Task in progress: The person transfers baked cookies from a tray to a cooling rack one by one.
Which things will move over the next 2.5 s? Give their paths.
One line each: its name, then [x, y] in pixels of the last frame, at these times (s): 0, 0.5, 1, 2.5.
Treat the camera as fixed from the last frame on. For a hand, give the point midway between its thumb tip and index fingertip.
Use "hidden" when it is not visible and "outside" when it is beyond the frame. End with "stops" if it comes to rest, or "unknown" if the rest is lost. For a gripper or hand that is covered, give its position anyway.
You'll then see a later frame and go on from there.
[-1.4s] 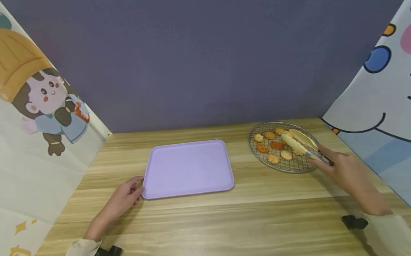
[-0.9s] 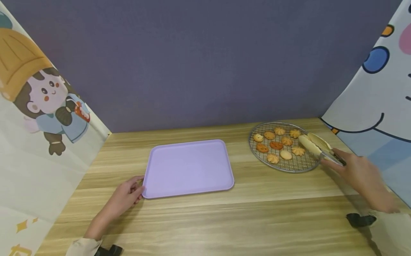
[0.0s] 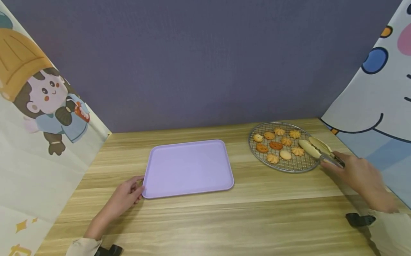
metal tongs with pale yellow tips: [321, 151] [317, 150] [297, 149] [270, 189]
right hand: [332, 159] [327, 156] [309, 157] [283, 194]

